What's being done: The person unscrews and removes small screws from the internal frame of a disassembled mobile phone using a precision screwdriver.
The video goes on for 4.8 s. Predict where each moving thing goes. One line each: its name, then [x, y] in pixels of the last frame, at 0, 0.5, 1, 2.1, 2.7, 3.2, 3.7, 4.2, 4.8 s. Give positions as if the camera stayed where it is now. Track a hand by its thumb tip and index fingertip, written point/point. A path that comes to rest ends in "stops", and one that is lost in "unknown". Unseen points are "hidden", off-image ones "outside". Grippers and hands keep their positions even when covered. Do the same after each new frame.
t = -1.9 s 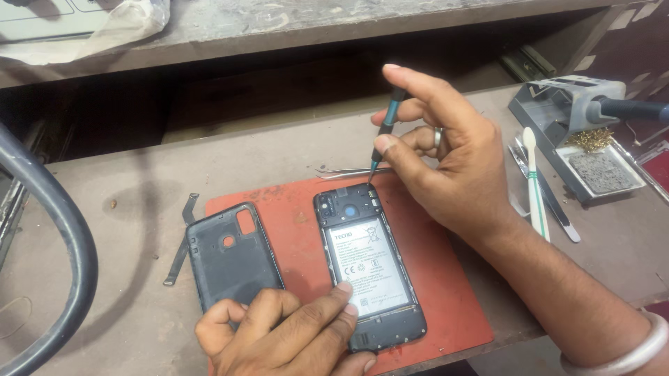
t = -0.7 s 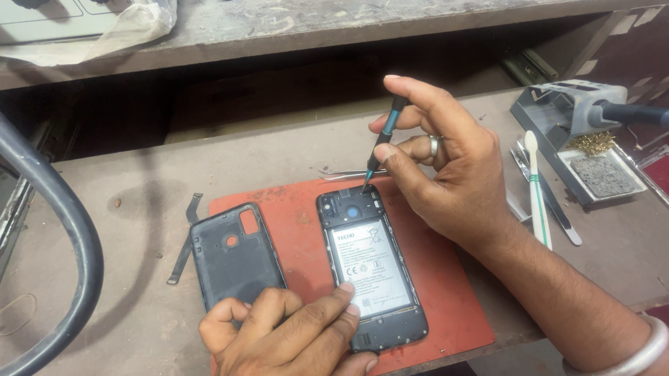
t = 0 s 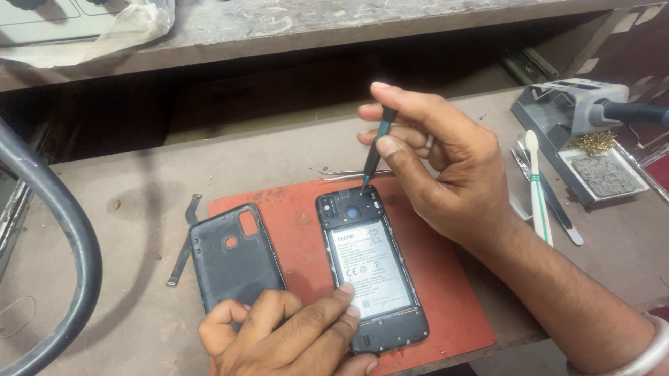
right hand: [378, 149]/[382, 90] [401, 142]/[393, 95] [393, 146]/[386, 100] [386, 134]/[384, 83] [391, 132]/[389, 81] [401, 139]/[392, 92] [398, 142]/[395, 91] [395, 140]/[388, 90] [389, 135]/[390, 84]

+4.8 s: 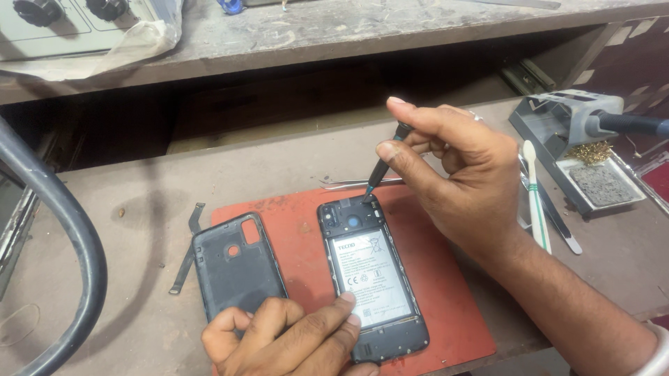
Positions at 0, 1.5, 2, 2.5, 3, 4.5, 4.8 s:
black and teal precision screwdriver: [385, 161] [373, 152] [367, 153] [363, 155] [357, 166] stops
right hand: [388, 147]/[388, 98] [374, 168]/[382, 93] [367, 172]/[376, 98] [364, 172]/[369, 99] [361, 181]/[356, 114] [351, 173]/[346, 113] [354, 168]/[352, 108]

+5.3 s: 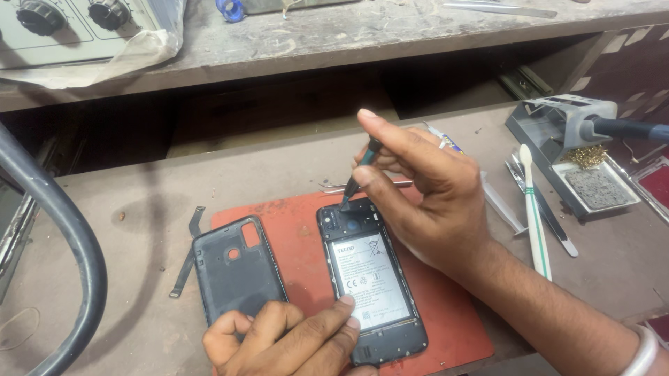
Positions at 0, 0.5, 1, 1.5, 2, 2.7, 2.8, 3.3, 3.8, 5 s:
left hand: [377, 357]/[343, 331] [376, 358]/[343, 329] [375, 359]/[342, 333] [376, 360]/[344, 331] [375, 355]/[342, 332] [374, 355]/[343, 331] [371, 351]/[342, 333] stops

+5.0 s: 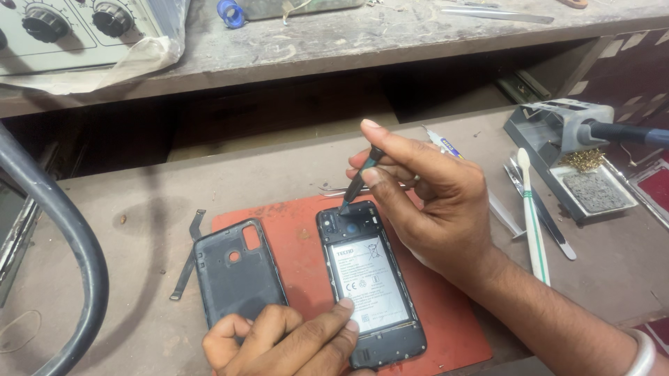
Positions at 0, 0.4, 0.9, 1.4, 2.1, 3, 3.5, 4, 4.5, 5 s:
black and teal precision screwdriver: [362, 176] [363, 176] [363, 179] [359, 181] [368, 178] [360, 189] stops
left hand: [366, 352]/[340, 337] [364, 354]/[340, 335] [350, 341]/[338, 332] [354, 346]/[339, 333] [364, 351]/[339, 338] [348, 340]/[341, 336] [350, 345]/[340, 335] [352, 343]/[340, 334] [347, 341]/[340, 333] [346, 336]/[339, 334]
right hand: [371, 178]/[369, 126] [373, 177]/[372, 123] [368, 177]/[369, 127] [358, 188]/[365, 123] [366, 200]/[373, 115] [361, 207]/[359, 127] [361, 200]/[355, 133] [373, 190]/[364, 130] [358, 199]/[351, 141] [372, 195]/[389, 136]

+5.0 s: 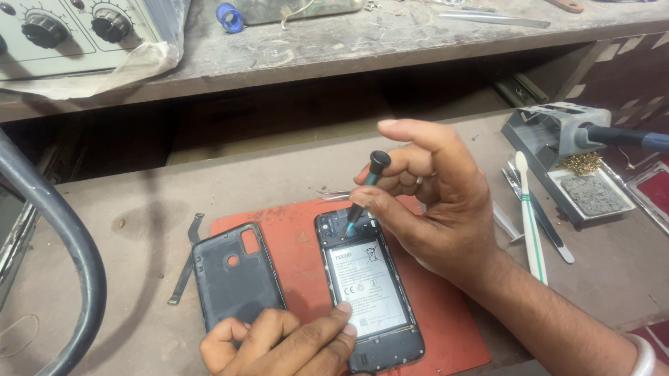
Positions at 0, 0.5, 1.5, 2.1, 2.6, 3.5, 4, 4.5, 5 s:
right hand: [372, 197]/[388, 139] [369, 193]/[378, 163] [380, 187]/[389, 168] [369, 197]/[368, 173] [375, 189]/[381, 167] [377, 190]/[380, 165] [377, 189]/[375, 164] [380, 190]/[378, 157] [381, 193]/[378, 159]

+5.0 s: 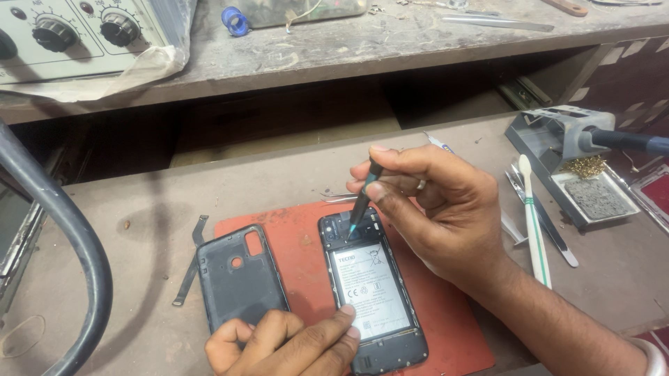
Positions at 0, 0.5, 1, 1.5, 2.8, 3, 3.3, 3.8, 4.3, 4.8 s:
left hand: [351, 341]/[348, 336] [351, 342]/[348, 338] [351, 341]/[348, 336] [352, 343]/[349, 339] [302, 291]/[294, 230] [304, 295]/[297, 245] [307, 294]/[295, 232] [305, 293]/[290, 231] [308, 293]/[297, 233] [310, 294]/[297, 232]
right hand: [381, 196]/[379, 162] [380, 195]/[376, 162] [380, 196]/[375, 156] [381, 199]/[378, 163] [376, 197]/[375, 157] [373, 196]/[376, 157] [378, 198]/[380, 159] [376, 199]/[380, 162] [371, 206]/[374, 166] [362, 213]/[362, 140]

